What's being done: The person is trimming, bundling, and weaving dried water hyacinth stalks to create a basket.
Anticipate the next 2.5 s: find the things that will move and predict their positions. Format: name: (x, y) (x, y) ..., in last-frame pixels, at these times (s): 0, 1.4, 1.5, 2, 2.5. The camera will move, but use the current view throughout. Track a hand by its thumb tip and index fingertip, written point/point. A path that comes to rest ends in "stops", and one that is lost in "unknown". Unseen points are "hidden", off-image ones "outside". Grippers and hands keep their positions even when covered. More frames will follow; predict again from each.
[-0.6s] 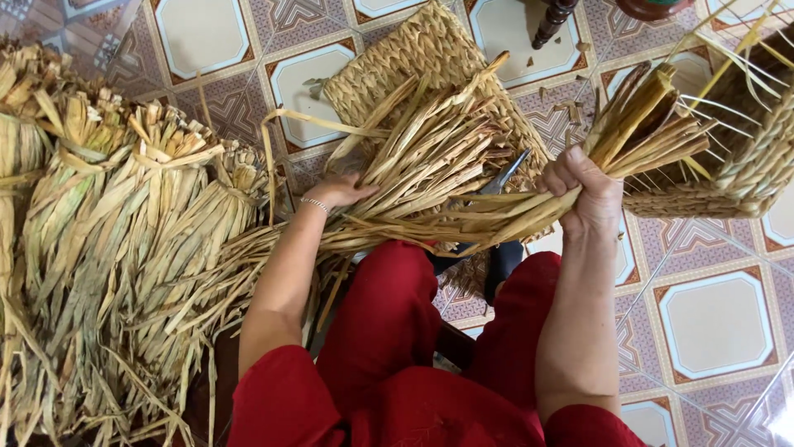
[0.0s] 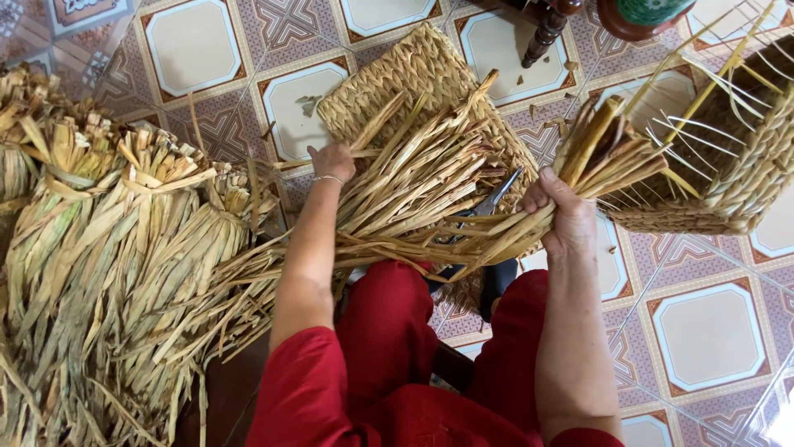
bundle of dried water hyacinth stalks: (568, 184) (549, 186) (550, 187) (555, 181) (537, 183)
single wide dried hyacinth stalk: (370, 130) (482, 155) (481, 159) (523, 166) hidden
left hand: (340, 163)/(344, 140) (452, 196)/(452, 186) (449, 190)/(449, 186) (479, 198)/(470, 192) (507, 236)/(491, 164)
right hand: (545, 171)/(555, 169) (538, 180)/(534, 164) (536, 178)/(536, 163) (553, 170)/(537, 157) (579, 184)/(533, 156)

